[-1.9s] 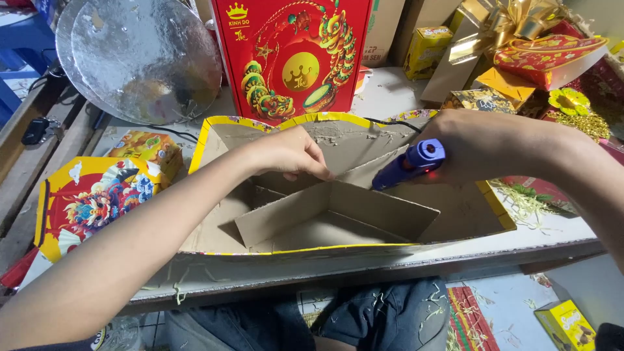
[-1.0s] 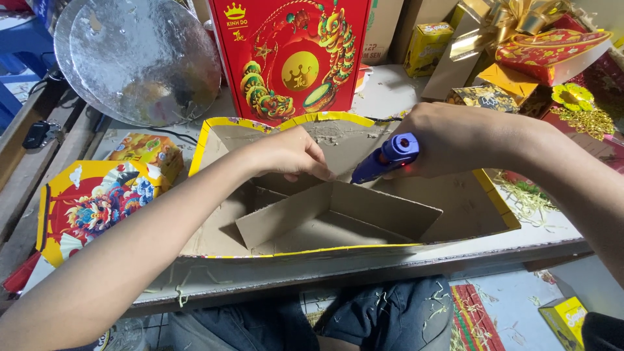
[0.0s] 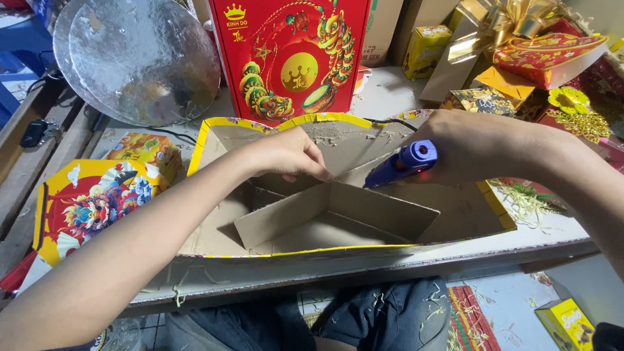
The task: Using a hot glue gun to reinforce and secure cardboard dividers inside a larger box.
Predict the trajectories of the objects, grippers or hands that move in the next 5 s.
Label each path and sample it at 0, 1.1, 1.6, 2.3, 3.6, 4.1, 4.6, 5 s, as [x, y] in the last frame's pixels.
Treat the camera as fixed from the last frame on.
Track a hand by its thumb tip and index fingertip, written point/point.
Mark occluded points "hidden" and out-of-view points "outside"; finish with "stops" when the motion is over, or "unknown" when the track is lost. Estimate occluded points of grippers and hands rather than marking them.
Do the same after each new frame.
blue hot glue gun: [404, 164] [453, 135] [495, 127] [516, 126] [503, 126] [495, 130] [500, 133] [496, 135]
left hand: [326, 177]/[315, 183] [338, 166]/[314, 182] [302, 124]/[304, 125] [396, 147]/[396, 148] [395, 145]/[387, 149] [395, 145]/[388, 152] [395, 140]/[382, 153] [391, 138]/[397, 139]
right hand: [422, 179]/[411, 179] [441, 160]/[432, 144] [467, 150]/[474, 117] [482, 149]/[495, 111] [470, 149]/[481, 123] [467, 153]/[475, 124] [456, 146]/[465, 141] [456, 149]/[464, 144]

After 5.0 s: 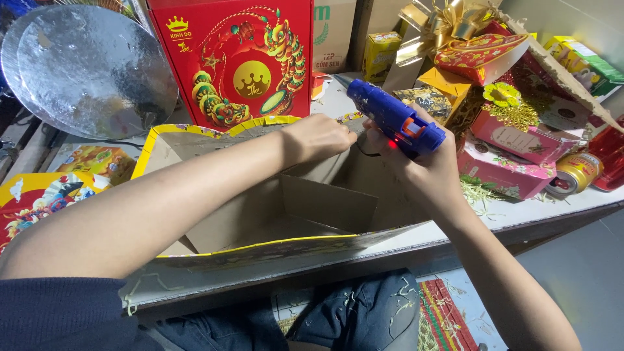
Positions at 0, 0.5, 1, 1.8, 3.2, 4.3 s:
left hand: [338, 135]/[344, 136] [339, 140]/[334, 143] [330, 143]/[329, 140] [336, 132]/[336, 136] [341, 130]/[345, 118] [342, 143]/[341, 150]
right hand: [363, 133]/[370, 128] [366, 130]/[370, 122] [364, 131]/[367, 118] [365, 134]/[370, 131] [371, 131]/[377, 128] [368, 126]/[370, 115]

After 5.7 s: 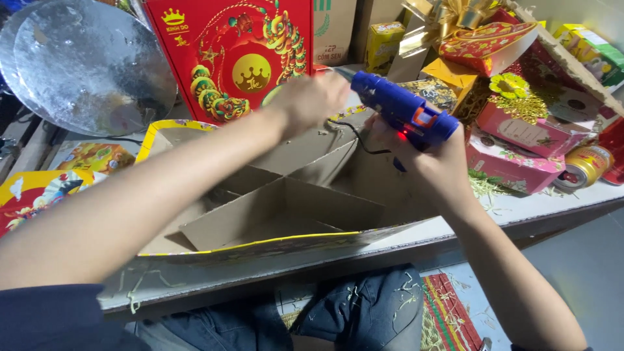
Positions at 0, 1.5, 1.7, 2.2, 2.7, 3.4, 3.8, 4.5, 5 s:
blue hot glue gun: [403, 110] [377, 107] [365, 118] [357, 132] [357, 136] [354, 138] [355, 138] [355, 139] [363, 102]
left hand: [337, 97]/[336, 94] [310, 152]/[315, 163] [312, 145]/[316, 157] [314, 164]/[318, 160] [312, 163]/[320, 163] [308, 157]/[318, 159] [306, 159]/[320, 163] [305, 152]/[308, 158] [270, 153]/[266, 156]
right hand: [370, 126]/[375, 119] [354, 125]/[355, 121] [347, 134]/[349, 132] [337, 152]/[342, 135] [342, 158]/[347, 126] [340, 160]/[344, 128] [340, 161]/[345, 130] [339, 162]/[345, 133] [349, 130]/[354, 132]

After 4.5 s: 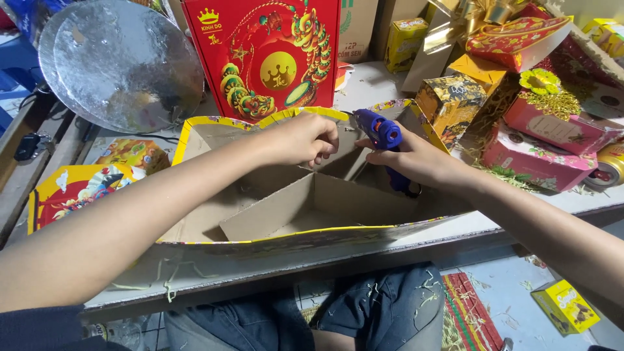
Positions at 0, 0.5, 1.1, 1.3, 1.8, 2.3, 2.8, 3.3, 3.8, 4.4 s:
blue hot glue gun: [380, 135] [392, 97] [342, 130] [340, 130] [348, 135] [353, 140] [357, 136] [356, 139] [358, 139] [361, 133]
left hand: [328, 148]/[332, 154] [294, 149]/[290, 152] [296, 180]/[295, 178] [295, 182]/[295, 181] [296, 186]/[295, 185] stops
right hand: [365, 158]/[369, 128] [377, 125]/[381, 128] [337, 164]/[345, 144] [354, 158]/[348, 119] [355, 152]/[352, 135] [361, 160]/[361, 145] [366, 155]/[367, 140] [369, 156]/[372, 142] [368, 156]/[373, 141] [369, 150]/[387, 136]

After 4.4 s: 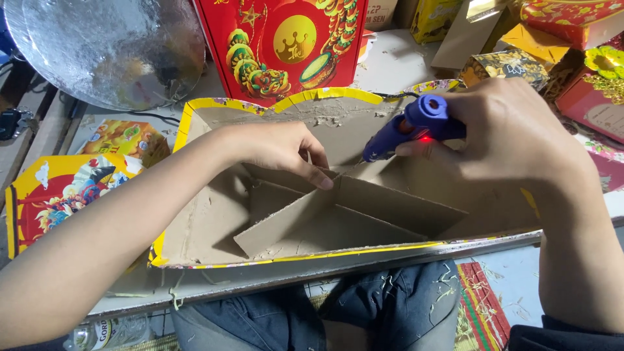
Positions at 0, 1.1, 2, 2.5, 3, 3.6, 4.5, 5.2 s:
right hand: [418, 149]/[442, 132] [419, 148]/[440, 137] [414, 148]/[431, 134] [412, 151]/[427, 136] [420, 142]/[466, 137] stops

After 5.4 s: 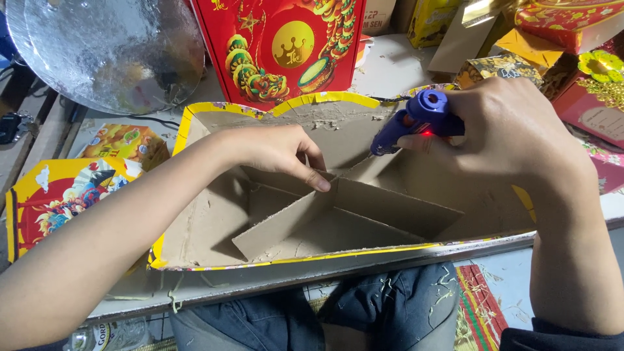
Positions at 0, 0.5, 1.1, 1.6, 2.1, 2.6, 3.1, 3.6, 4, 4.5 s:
right hand: [420, 140]/[460, 138] [428, 140]/[466, 137] [421, 134]/[458, 129] [418, 134]/[451, 127] [417, 135]/[455, 128] [420, 138]/[445, 126] [417, 134]/[452, 126] [428, 132]/[465, 125] stops

